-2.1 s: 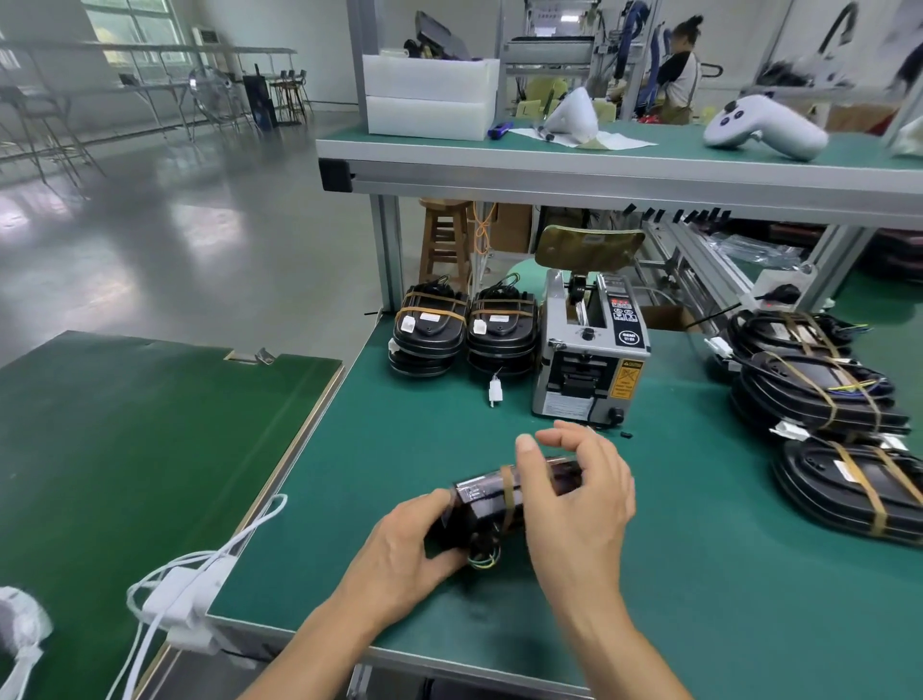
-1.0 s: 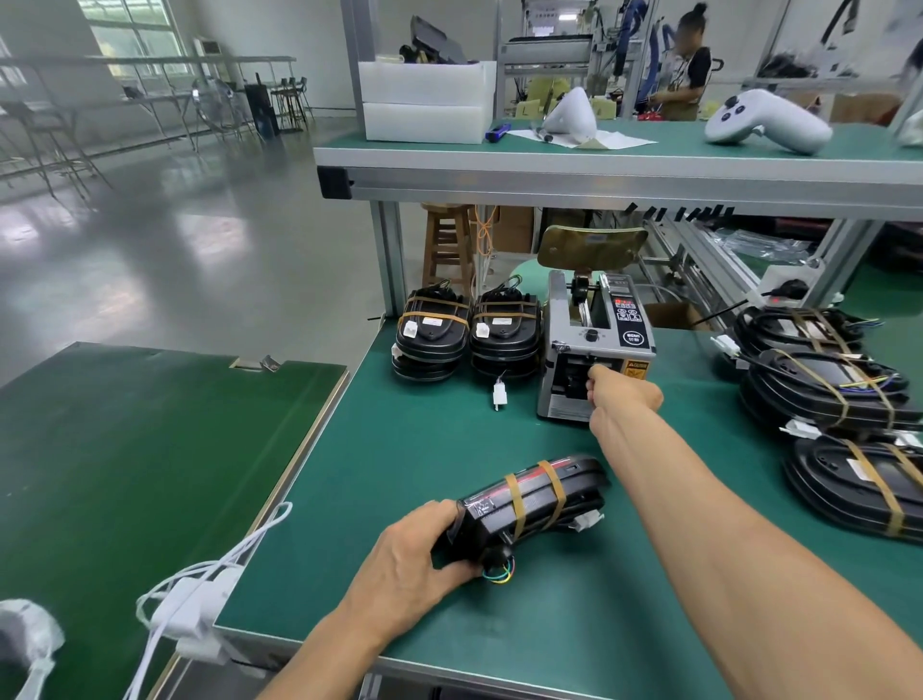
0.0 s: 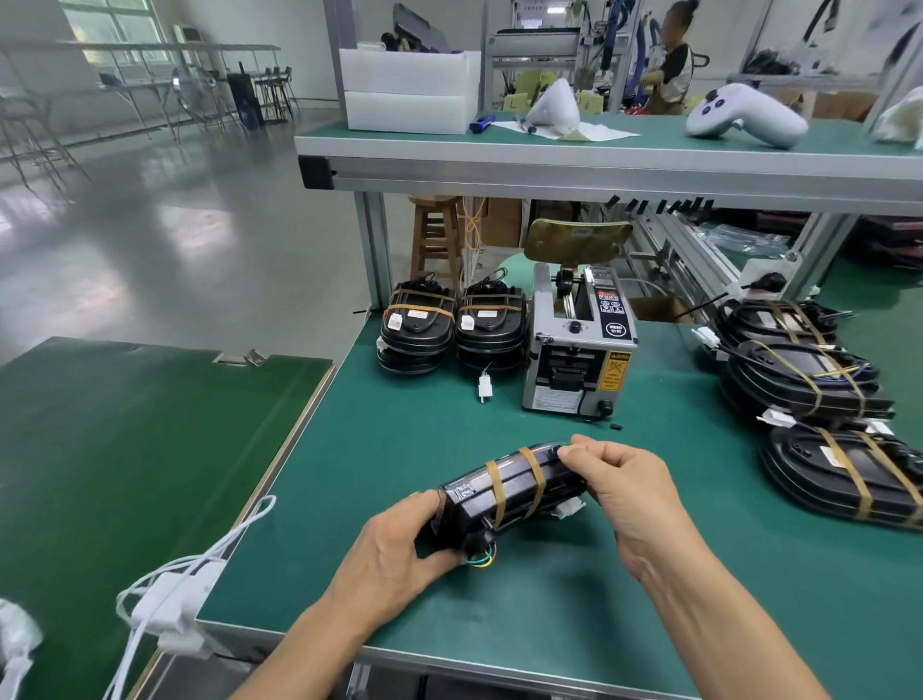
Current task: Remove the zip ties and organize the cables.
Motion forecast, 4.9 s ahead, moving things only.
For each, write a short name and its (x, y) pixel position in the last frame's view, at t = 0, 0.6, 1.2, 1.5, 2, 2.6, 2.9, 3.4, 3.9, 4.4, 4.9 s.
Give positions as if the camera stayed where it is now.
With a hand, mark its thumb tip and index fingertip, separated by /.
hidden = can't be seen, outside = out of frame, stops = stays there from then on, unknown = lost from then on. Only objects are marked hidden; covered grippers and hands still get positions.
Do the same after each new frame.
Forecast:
black oval unit with red stripe, wires and tan bands: (508, 492) (507, 491) (506, 490) (506, 490) (506, 489) (508, 491) (507, 494) (506, 491) (518, 458) (461, 476) (469, 476)
left hand: (465, 549)/(458, 506) (463, 549)/(456, 507) (465, 549)/(457, 508) (467, 549)/(459, 506) (466, 549)/(459, 510) (464, 551)/(453, 512) (463, 552)/(454, 512) (461, 554)/(456, 510) (459, 560)/(452, 471) (457, 535)/(445, 489) (461, 544)/(449, 480)
right hand: (559, 452)/(558, 459) (556, 454)/(556, 461) (557, 450)/(556, 460) (557, 452)/(555, 461) (556, 453)/(559, 466) (573, 444)/(572, 449) (548, 444)/(573, 443) (569, 437)/(554, 445) (502, 447)/(561, 388) (462, 443)/(489, 395) (583, 377)/(568, 377)

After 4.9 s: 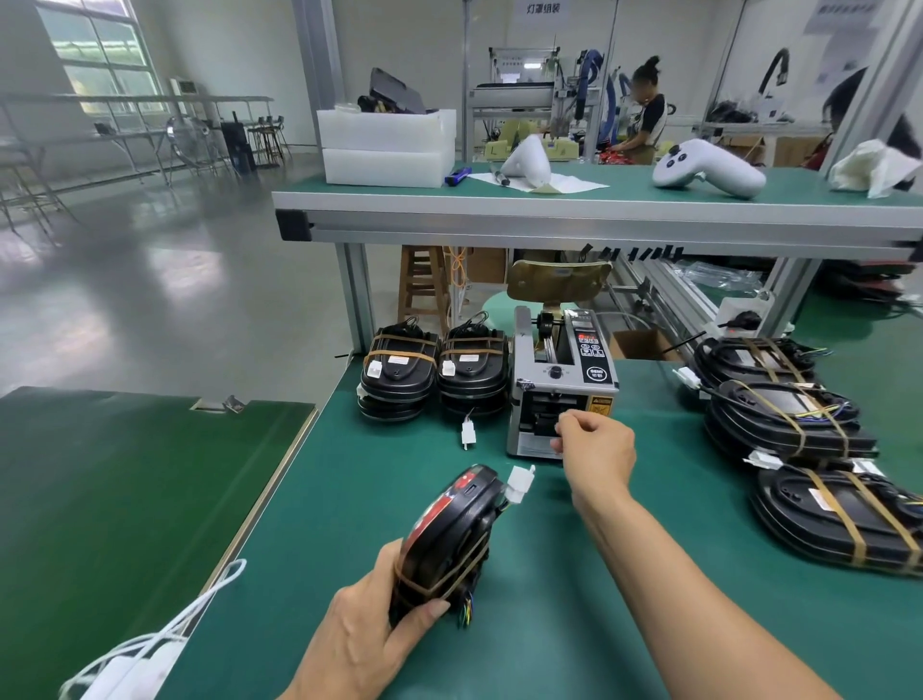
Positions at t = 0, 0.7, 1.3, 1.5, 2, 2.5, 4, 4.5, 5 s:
right hand: (566, 423)/(550, 424) (559, 418)/(559, 418) (550, 457)/(548, 463) (554, 454)/(553, 468) (480, 487)/(483, 500) (479, 485)/(484, 503) (480, 493)/(478, 491) (482, 485)/(487, 477) (453, 505)/(482, 454)

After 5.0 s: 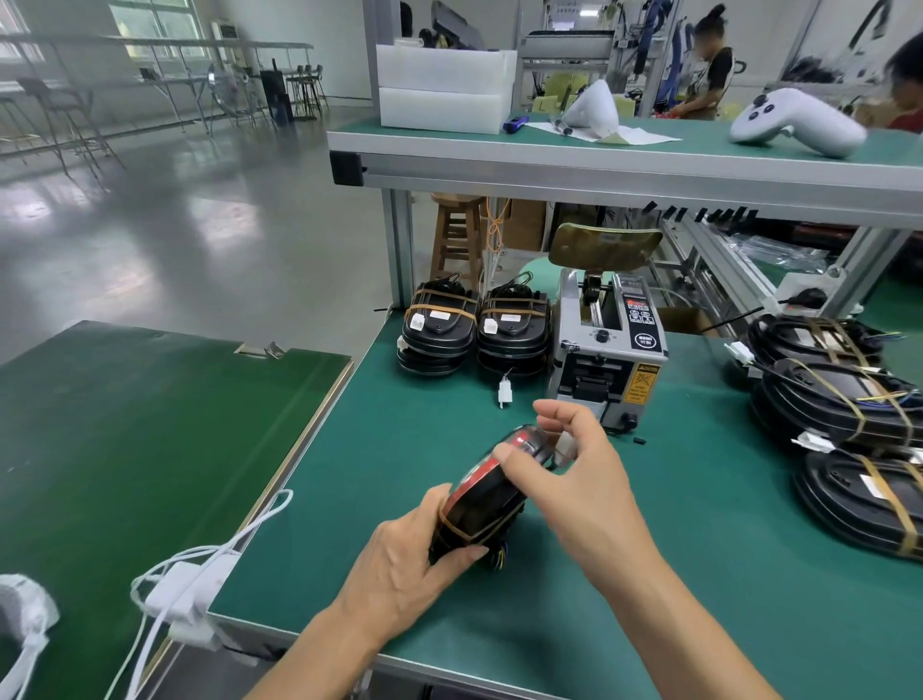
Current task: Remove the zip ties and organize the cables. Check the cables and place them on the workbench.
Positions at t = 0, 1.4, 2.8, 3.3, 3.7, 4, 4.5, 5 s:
left hand: (481, 544)/(461, 502) (471, 563)/(464, 504) stops
right hand: (500, 452)/(528, 407) (588, 438)/(583, 412) (599, 378)/(607, 386) (577, 425)/(582, 435) (517, 479)/(519, 491) stops

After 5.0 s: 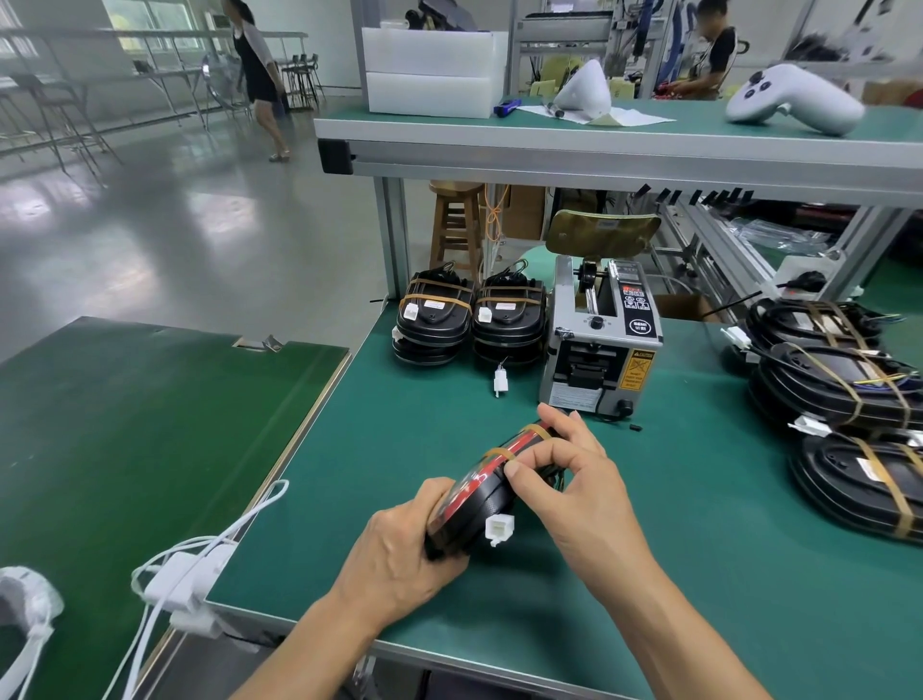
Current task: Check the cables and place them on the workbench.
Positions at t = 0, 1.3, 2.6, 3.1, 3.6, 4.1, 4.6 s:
left hand: (463, 547)/(457, 495) (462, 548)/(458, 493) (463, 549)/(459, 499) (470, 548)/(468, 502) (480, 547)/(464, 507) stops
right hand: (509, 467)/(508, 475) (510, 472)/(509, 474) (540, 440)/(567, 400) (502, 452)/(549, 408) (611, 378)/(596, 376) (596, 368)/(597, 369) (586, 401)/(587, 412)

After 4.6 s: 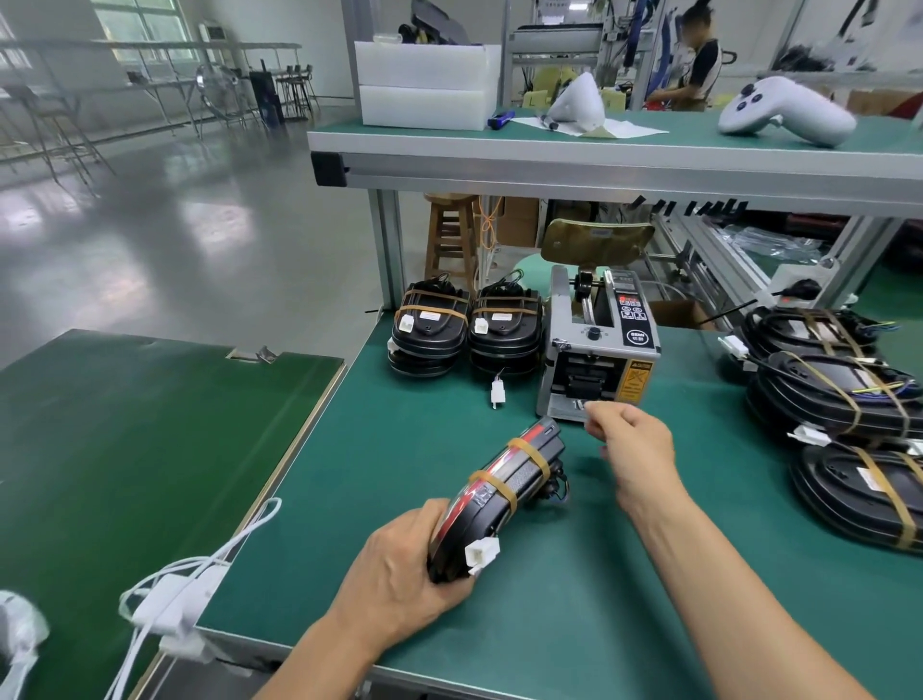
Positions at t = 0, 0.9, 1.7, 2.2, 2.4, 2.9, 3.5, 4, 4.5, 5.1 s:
black oval unit with red stripe, wires and tan bands: (496, 498) (496, 499) (496, 498) (496, 499) (495, 499) (495, 498) (498, 499) (496, 498) (498, 495) (471, 491)
left hand: (477, 561)/(457, 528) (475, 567)/(460, 527) (476, 565)/(458, 529) (478, 563)/(460, 528) (477, 562)/(458, 529) (477, 563)/(457, 530) (478, 564)/(458, 530) (478, 562)/(455, 531) (486, 578)/(472, 508) (460, 553)/(450, 513)
right hand: (585, 412)/(586, 424) (555, 429)/(557, 443) (558, 431)/(557, 442) (559, 430)/(558, 440) (559, 432)/(559, 442) (559, 432)/(558, 444) (554, 422)/(558, 434) (534, 432)/(541, 433) (500, 472)/(527, 413) (492, 454)/(499, 402)

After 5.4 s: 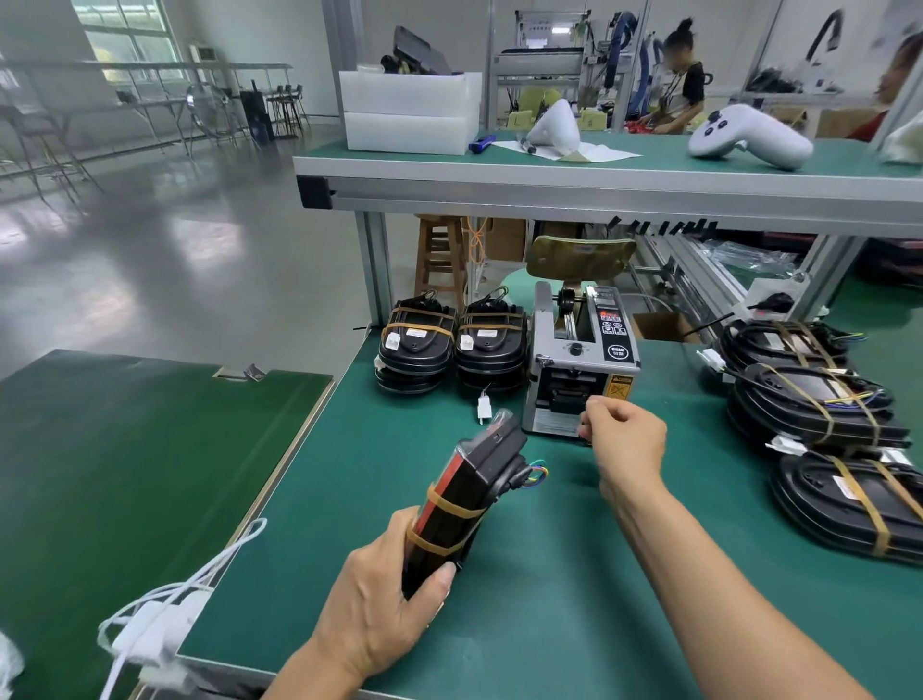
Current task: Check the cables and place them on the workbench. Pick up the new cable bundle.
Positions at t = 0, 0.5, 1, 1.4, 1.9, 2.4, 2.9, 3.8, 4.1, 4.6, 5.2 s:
right hand: (590, 410)/(577, 411) (580, 392)/(581, 395) (574, 396)/(580, 402) (556, 413)/(554, 418) (509, 439)/(507, 450) (509, 443)/(506, 453) (506, 445)/(507, 459) (507, 444)/(507, 453) (504, 440)/(506, 451) (505, 433)/(514, 440) (539, 458)/(503, 452)

